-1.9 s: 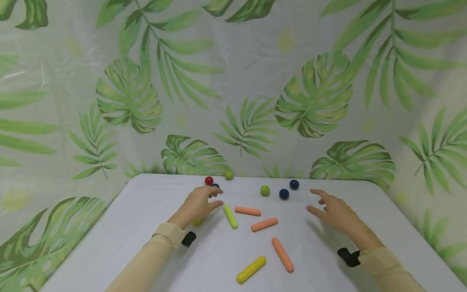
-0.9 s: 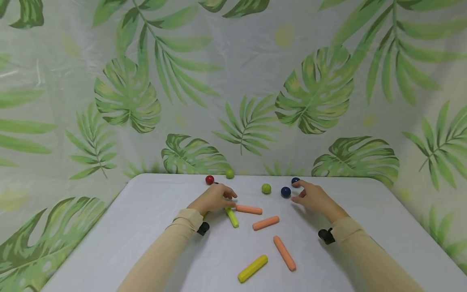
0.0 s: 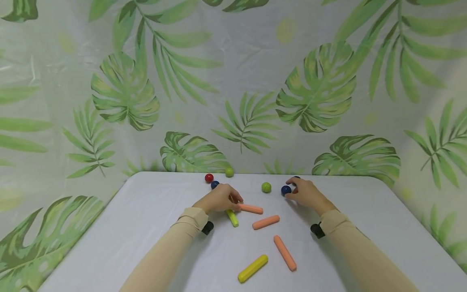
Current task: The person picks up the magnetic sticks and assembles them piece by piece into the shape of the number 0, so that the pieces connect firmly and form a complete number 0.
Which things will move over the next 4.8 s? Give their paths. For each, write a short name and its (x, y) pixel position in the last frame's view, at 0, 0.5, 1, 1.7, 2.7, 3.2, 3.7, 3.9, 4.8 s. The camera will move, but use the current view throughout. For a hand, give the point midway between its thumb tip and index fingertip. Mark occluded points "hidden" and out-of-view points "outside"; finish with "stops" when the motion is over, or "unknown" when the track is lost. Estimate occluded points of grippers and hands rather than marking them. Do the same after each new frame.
salmon-orange magnetic stick: (250, 208) (250, 209) (250, 208) (251, 203) (253, 200) (257, 201) (259, 202) stops
dark blue magnetic ball: (286, 191) (285, 191) (286, 191) (289, 195) (282, 201) stops
left hand: (245, 206) (245, 206) (245, 207) (246, 203) (248, 201) (252, 202) (255, 202) stops
right hand: (289, 189) (286, 189) (287, 190) (290, 195) (282, 201) stops

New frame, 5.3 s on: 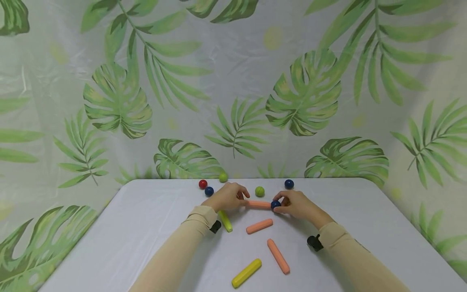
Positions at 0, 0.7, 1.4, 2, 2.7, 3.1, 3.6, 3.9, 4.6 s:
green magnetic ball: (260, 191) (260, 191) (260, 191) (260, 191) (260, 191) (257, 191) (243, 189) (240, 191) (237, 198)
left hand: (252, 201) (258, 187) (264, 187) (266, 189) (266, 190) (262, 191) (248, 189) (245, 192) (242, 198)

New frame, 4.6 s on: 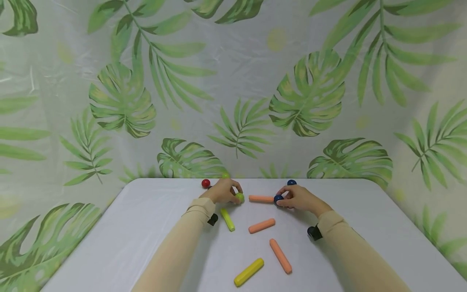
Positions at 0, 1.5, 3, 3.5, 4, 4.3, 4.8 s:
lime-green magnetic stick: (228, 220) (228, 220) (226, 221) (222, 223) (219, 224) (219, 224) (224, 221)
left hand: (244, 198) (244, 197) (230, 211) (228, 216) (225, 222) (225, 221) (229, 219)
right hand: (279, 199) (275, 198) (273, 196) (262, 192) (247, 194) (244, 194) (242, 195)

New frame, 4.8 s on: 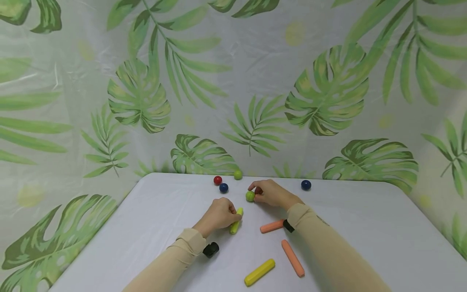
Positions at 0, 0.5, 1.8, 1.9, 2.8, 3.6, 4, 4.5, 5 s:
lime-green magnetic stick: (236, 221) (240, 217) (242, 211) stops
left hand: (240, 217) (244, 214) (245, 208) (245, 207) (238, 198) (228, 184) (229, 185) stops

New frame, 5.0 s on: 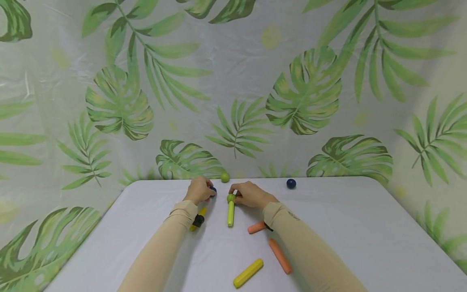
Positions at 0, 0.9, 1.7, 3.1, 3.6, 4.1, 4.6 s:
dark blue magnetic ball: (212, 191) (217, 194) (219, 212) (227, 233) (228, 232) stops
left hand: (218, 190) (224, 193) (225, 211) (230, 232) stops

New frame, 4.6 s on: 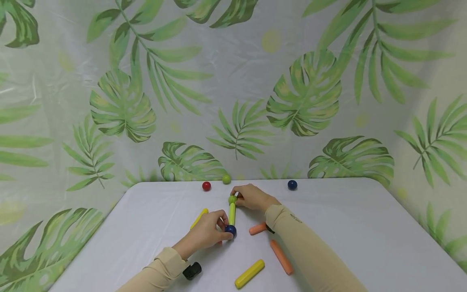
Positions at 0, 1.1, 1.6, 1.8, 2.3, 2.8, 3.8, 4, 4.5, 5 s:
yellow magnetic stick: (200, 218) (200, 218) (200, 218) (200, 218) (200, 218) (200, 218) (197, 221) (197, 221) (199, 224) (202, 235)
left hand: (234, 231) (233, 231) (221, 227) (213, 223) (201, 218) (201, 218) (204, 220) (204, 220) (205, 222) (210, 231)
right hand: (237, 200) (240, 205) (236, 223) (235, 227) stops

